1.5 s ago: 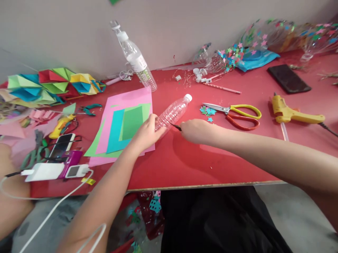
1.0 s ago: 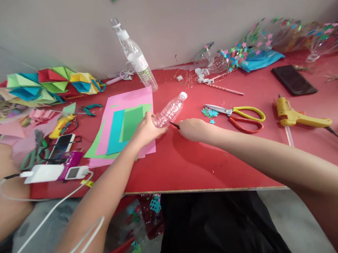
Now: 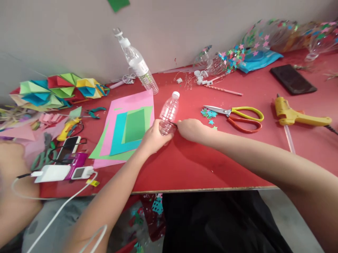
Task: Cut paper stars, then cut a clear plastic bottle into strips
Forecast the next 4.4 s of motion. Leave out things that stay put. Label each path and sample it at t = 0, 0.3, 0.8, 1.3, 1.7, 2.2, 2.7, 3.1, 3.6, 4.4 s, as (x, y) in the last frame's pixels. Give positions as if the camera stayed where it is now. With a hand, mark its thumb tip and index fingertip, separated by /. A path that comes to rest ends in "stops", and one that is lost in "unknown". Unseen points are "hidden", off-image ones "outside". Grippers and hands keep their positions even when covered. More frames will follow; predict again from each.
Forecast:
clear plastic bottle with white cap (top part): (170, 111) (173, 109) (173, 109) (161, 104) (165, 104) (179, 101) (177, 115) (176, 112) (184, 112) (173, 106)
clear plastic bottle bottom part: (165, 129) (160, 134) (154, 224) hidden hidden hidden hidden hidden hidden hidden
yellow and black utility knife: (176, 126) (188, 126) (199, 122) (206, 112) (215, 91) (218, 95) stops
scissors with yellow and red handles: (234, 115) (234, 115) (234, 115) (234, 115) (234, 115) (234, 115) (234, 115) (237, 107) (235, 83) (216, 113)
left hand: (171, 133)/(164, 123) (165, 135)/(162, 124) (163, 126)/(163, 111) (155, 106)/(157, 99) (158, 105)/(158, 109) (169, 110)/(181, 104) (174, 111)/(185, 114) (170, 108)/(183, 111) (190, 127)/(179, 106) (175, 119)/(168, 105)
right hand: (185, 127)/(182, 128) (183, 129)/(189, 131) (200, 129)/(198, 122) (207, 117)/(208, 110) (215, 93)/(214, 94) (191, 115)/(192, 109) (242, 116)/(241, 117) (238, 115)/(239, 115) (220, 114)/(233, 121) (213, 130)/(228, 126)

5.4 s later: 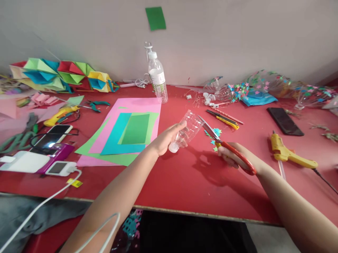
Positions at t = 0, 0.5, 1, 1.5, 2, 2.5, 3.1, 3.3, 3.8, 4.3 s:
clear plastic bottle with white cap (top part): (186, 131) (187, 125) (187, 125) (186, 127) (185, 126) (186, 127) (184, 129) (183, 131) (183, 136) (183, 140)
scissors with yellow and red handles: (220, 143) (222, 143) (222, 144) (224, 144) (223, 143) (222, 145) (221, 144) (221, 145) (222, 148) (221, 150)
left hand: (185, 121)/(187, 131) (186, 126)/(184, 125) (184, 125)/(184, 126) (183, 133)/(182, 124) (182, 133)/(182, 123) (183, 130)/(184, 127) (181, 131)/(184, 128) (180, 130)/(187, 130) (180, 128)/(189, 135) (178, 127)/(196, 133)

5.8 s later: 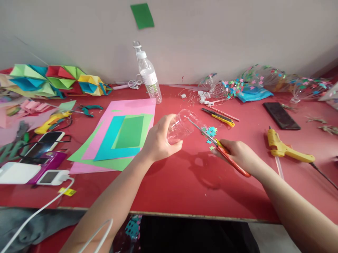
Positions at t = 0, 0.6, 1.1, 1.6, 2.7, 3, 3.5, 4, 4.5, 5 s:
clear plastic bottle with white cap (top part): (180, 127) (179, 127) (175, 128) (174, 131) (178, 131) (182, 126) (180, 129) (177, 128) (177, 129) (178, 135)
left hand: (179, 140)/(177, 117) (181, 143)/(179, 120) (178, 146)/(179, 122) (177, 149)/(182, 126) (173, 146)/(180, 123) (189, 140)/(179, 116) (184, 142)/(180, 120) (182, 142)/(178, 120) (181, 145)/(181, 123) (182, 152)/(188, 128)
right hand: (210, 150)/(228, 155) (210, 148)/(225, 152) (212, 147)/(225, 152) (213, 148)/(225, 152) (210, 147)/(224, 153) (209, 146)/(223, 155) (213, 145)/(223, 147) (212, 145)/(223, 150) stops

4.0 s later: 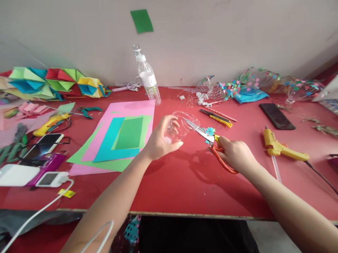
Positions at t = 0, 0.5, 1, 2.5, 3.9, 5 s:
clear plastic bottle with white cap (top part): (176, 129) (176, 129) (177, 135) (177, 130) (171, 137) (168, 140)
curled clear plastic strip: hidden hidden (193, 125) (198, 114) (193, 115) (189, 118)
left hand: (181, 142)/(177, 121) (180, 146)/(180, 124) (181, 152)/(187, 128) (184, 141)/(179, 125) (178, 144)/(181, 130) (171, 143)/(181, 133)
right hand: (210, 145)/(221, 150) (209, 146)/(220, 151) (209, 148)/(219, 149) (208, 151)/(224, 155) (207, 151)/(219, 154) (205, 153)/(220, 156)

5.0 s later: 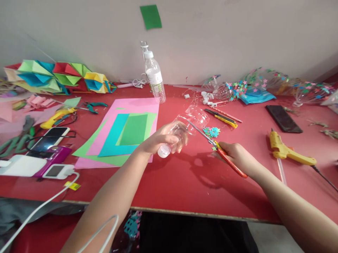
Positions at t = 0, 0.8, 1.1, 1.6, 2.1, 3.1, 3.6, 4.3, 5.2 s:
clear plastic bottle with white cap (top part): (174, 138) (174, 141) (175, 144) (176, 138) (182, 127) (179, 134) (180, 133) (180, 137) (182, 140)
curled clear plastic strip: (196, 117) (195, 120) (196, 120) (194, 120) (198, 115) (199, 108) (200, 112) (203, 123) (205, 127)
left hand: (178, 141)/(187, 131) (172, 144)/(189, 138) (172, 143)/(192, 142) (172, 129)/(184, 128) (189, 130)/(184, 120) (180, 128)/(187, 124) (177, 125)/(187, 125) (178, 128)/(191, 130) (176, 130)/(194, 137)

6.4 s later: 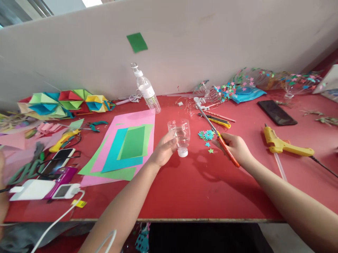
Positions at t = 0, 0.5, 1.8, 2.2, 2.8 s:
clear plastic bottle with white cap (top part): (180, 137) (182, 136) (206, 139) (199, 142) (180, 130)
scissors with yellow and red handles: (218, 135) (217, 134) (230, 124) (223, 125) (222, 127)
curled clear plastic strip: (192, 108) (192, 108) (157, 175) hidden hidden
left hand: (177, 138)/(183, 129) (190, 145)/(179, 131) (166, 158)/(168, 153) (199, 147)/(198, 137) (190, 140)/(185, 132)
right hand: (211, 140)/(224, 146) (209, 144)/(216, 146) (225, 135)/(225, 135) (217, 134)/(221, 139) (216, 132)/(220, 141)

